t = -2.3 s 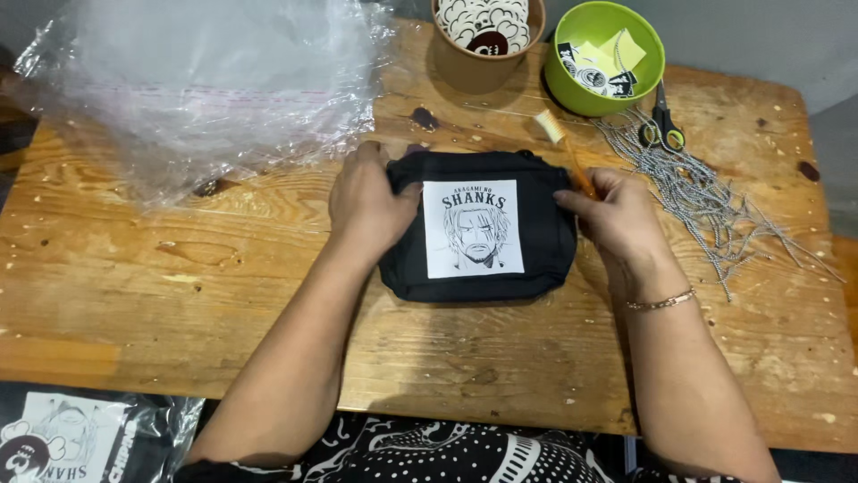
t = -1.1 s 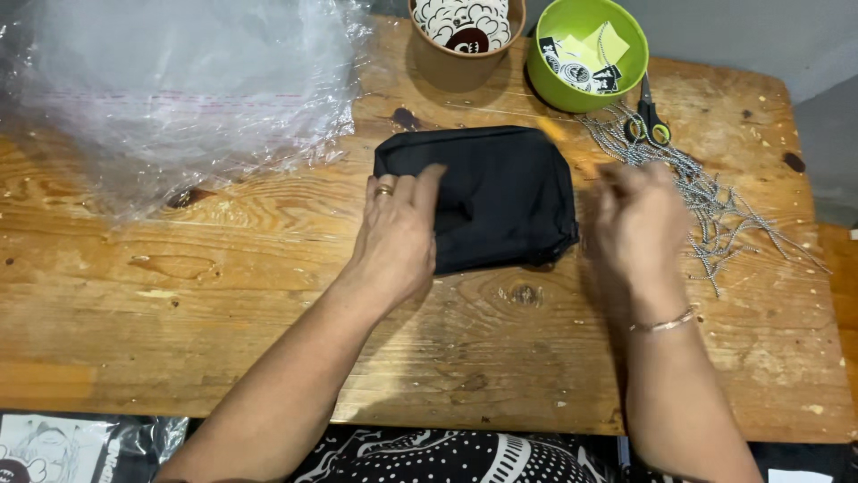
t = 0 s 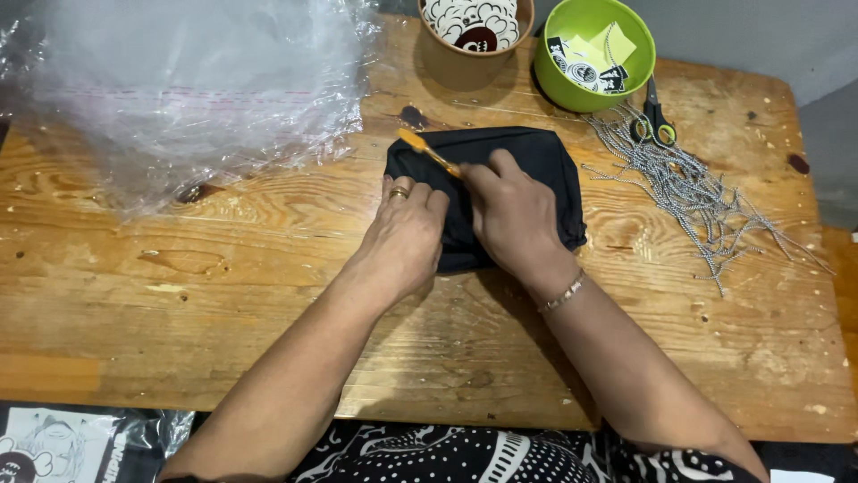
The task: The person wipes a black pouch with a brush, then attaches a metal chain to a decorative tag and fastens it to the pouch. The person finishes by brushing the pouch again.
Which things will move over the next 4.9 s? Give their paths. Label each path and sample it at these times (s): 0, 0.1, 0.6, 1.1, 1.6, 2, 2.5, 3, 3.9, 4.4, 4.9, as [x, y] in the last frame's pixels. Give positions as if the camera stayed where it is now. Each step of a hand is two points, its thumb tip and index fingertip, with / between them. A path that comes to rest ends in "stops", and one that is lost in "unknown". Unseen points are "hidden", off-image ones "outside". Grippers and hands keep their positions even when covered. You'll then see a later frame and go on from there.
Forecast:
black pouch with white Shanks print: [483, 197] [481, 197] [487, 200] [493, 205] [493, 211] [497, 210] [497, 215] [500, 215] [494, 209] [503, 201] [503, 205]
orange toothbrush: [453, 169] [446, 170] [519, 233] [542, 218] [547, 276] [516, 240] [622, 203] [575, 199] [566, 182] [495, 272] [527, 268]
left hand: [430, 243]/[436, 217] [435, 244]/[437, 211] [437, 240]/[435, 217] [398, 189]/[394, 166] [399, 199]/[409, 167] [407, 199]/[413, 170] [413, 204]/[414, 172] [415, 209]/[409, 179] [414, 215]/[407, 188] stops
right hand: [476, 183]/[461, 175] [470, 183]/[455, 175] [548, 258]/[534, 241] [566, 233]/[547, 229] [574, 277]/[554, 277] [545, 244]/[528, 248] [646, 220]/[646, 212] [601, 222]/[598, 222] [585, 205]/[578, 194] [522, 303]/[518, 291] [559, 296]/[548, 285]

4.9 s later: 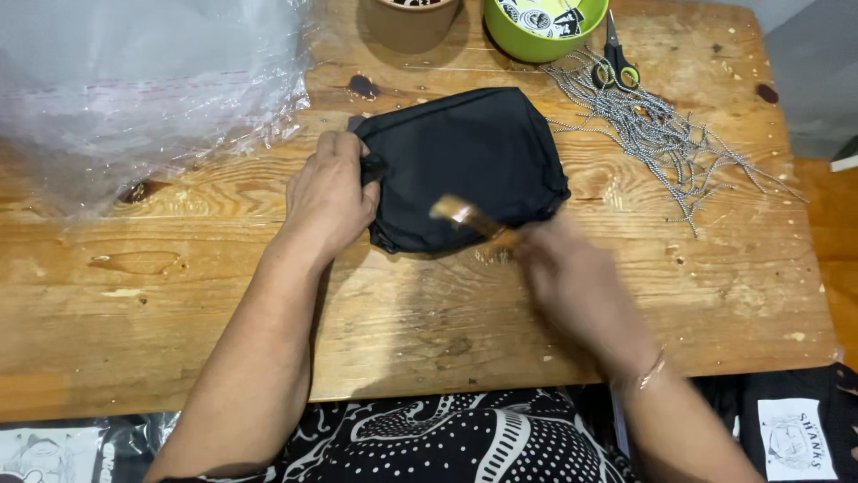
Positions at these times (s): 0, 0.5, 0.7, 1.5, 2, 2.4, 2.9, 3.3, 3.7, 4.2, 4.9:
black pouch with white Shanks print: [463, 169] [461, 165] [458, 164] [451, 159] [475, 201] [477, 206] [478, 206] [479, 204] [478, 209] [473, 214] [470, 213]
orange toothbrush: [493, 231] [546, 148] [528, 135] [551, 89] [616, 148] [532, 170] [588, 171] [568, 181] [545, 183] [572, 257] [566, 197]
left hand: [374, 185]/[362, 159] [376, 188]/[366, 163] [374, 188]/[365, 158] [379, 173]/[369, 137] [395, 177]/[378, 157] [416, 201]/[404, 148] [407, 190]/[405, 154] [401, 187]/[401, 153] [428, 208]/[406, 154] [417, 190]/[413, 150] [412, 181]/[411, 150]
right hand: [527, 256]/[516, 246] [569, 180]/[557, 167] [548, 164]/[532, 157] [538, 141]/[553, 131] [599, 179]/[607, 180] [558, 199]/[538, 184] [598, 190]/[599, 181] [577, 218]/[565, 207] [564, 209]/[557, 197] [599, 279]/[597, 276] [587, 225]/[582, 214]

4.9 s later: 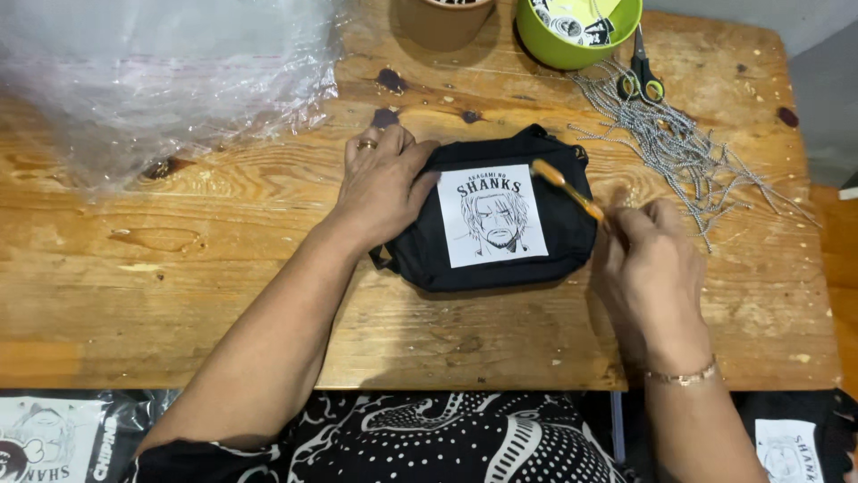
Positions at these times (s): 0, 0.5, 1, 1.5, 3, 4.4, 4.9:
black pouch with white Shanks print: [491, 213] [494, 207] [490, 213] [494, 207] [493, 198] [489, 193] [488, 206]
orange toothbrush: [587, 205] [482, 204] [486, 229] [504, 175] [515, 251] [613, 212] [624, 177]
left hand: [437, 177]/[437, 147] [430, 149]/[427, 130] [425, 160]/[424, 140] [422, 145]/[422, 136] [423, 143]/[424, 137] [416, 144]/[417, 134] [426, 154]/[426, 145]
right hand: [606, 234]/[602, 223] [506, 255]/[496, 230] [517, 264]/[504, 244] [530, 202]/[525, 199] [554, 260]/[527, 244] [647, 241]/[638, 220] [649, 194]/[643, 176]

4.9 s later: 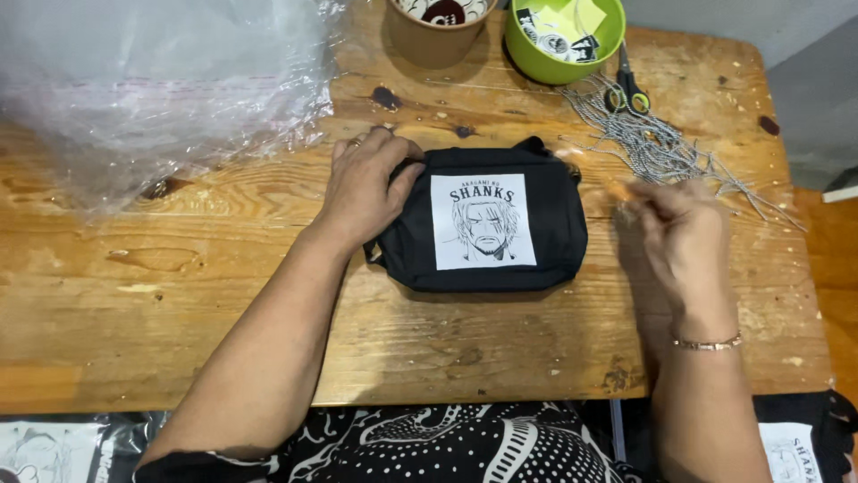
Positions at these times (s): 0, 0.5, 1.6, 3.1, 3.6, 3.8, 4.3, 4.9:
black pouch with white Shanks print: [481, 219] [471, 247] [477, 235] [454, 218] [455, 213] [461, 222] [458, 235] [453, 236]
orange toothbrush: [613, 186] [525, 162] [620, 198] hidden hidden hidden [632, 172] [632, 172]
left hand: [419, 170]/[419, 160] [410, 157]/[414, 163] [415, 161]/[409, 170] [400, 149]/[387, 127] [399, 147]/[381, 130] [410, 159]/[390, 142] [414, 164]/[393, 152] [405, 162]/[381, 145]
right hand: [637, 203]/[631, 185] [539, 173]/[526, 157] [632, 209]/[629, 194] [571, 172]/[566, 138] [544, 156]/[538, 138] [540, 167]/[541, 142] [535, 184]/[520, 172] [539, 196]/[519, 165]

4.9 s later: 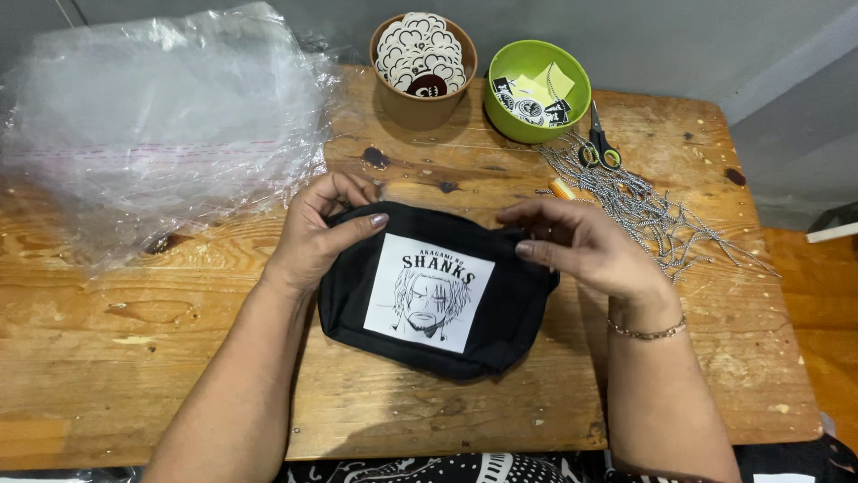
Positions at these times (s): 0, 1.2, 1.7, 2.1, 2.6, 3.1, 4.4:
black pouch with white Shanks print: [433, 290] [419, 314] [422, 283] [442, 302] [409, 338] [417, 370] [418, 356]
left hand: [388, 222]/[366, 206] [385, 250]/[385, 230] [372, 233]/[361, 219] [382, 265]/[370, 248] [410, 286]/[415, 250] [429, 312]/[434, 271] [427, 262]/[427, 229]
right hand: [512, 253]/[493, 224] [511, 247]/[497, 216] [526, 230]/[528, 194] [537, 212]/[537, 184] [494, 251]/[493, 219] [458, 284]/[452, 252] [438, 262]/[441, 259]

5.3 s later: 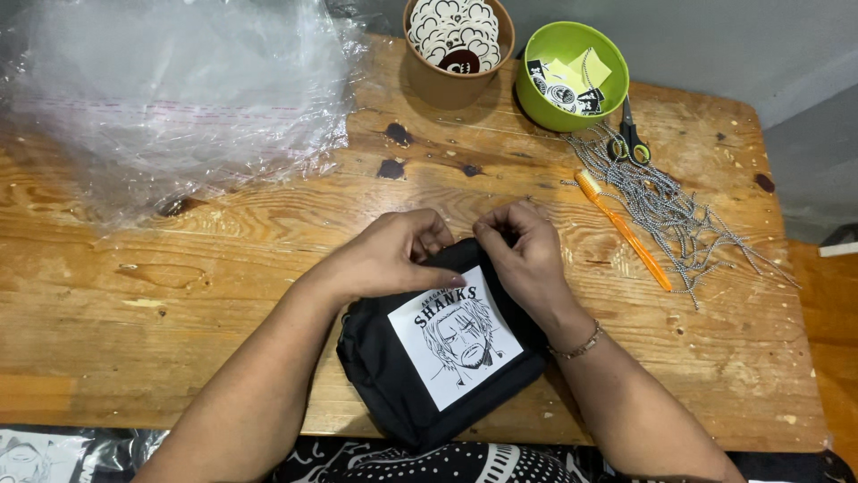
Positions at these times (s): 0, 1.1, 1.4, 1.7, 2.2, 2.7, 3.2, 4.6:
black pouch with white Shanks print: [449, 339] [459, 270] [457, 268] [458, 267] [457, 255] stops
left hand: [459, 283]/[451, 245] [461, 242]/[464, 196] [459, 247]/[457, 196] [457, 247]/[456, 197] [458, 235]/[458, 186] [461, 134]/[463, 112] [438, 111]/[435, 106] [445, 105]/[442, 108]
right hand: [477, 231]/[478, 231] [468, 231]/[473, 186] [461, 236]/[469, 185] [460, 235]/[470, 186] [460, 224]/[470, 177] [500, 67]/[506, 44] [463, 60]/[478, 25] [473, 32]/[476, 28]

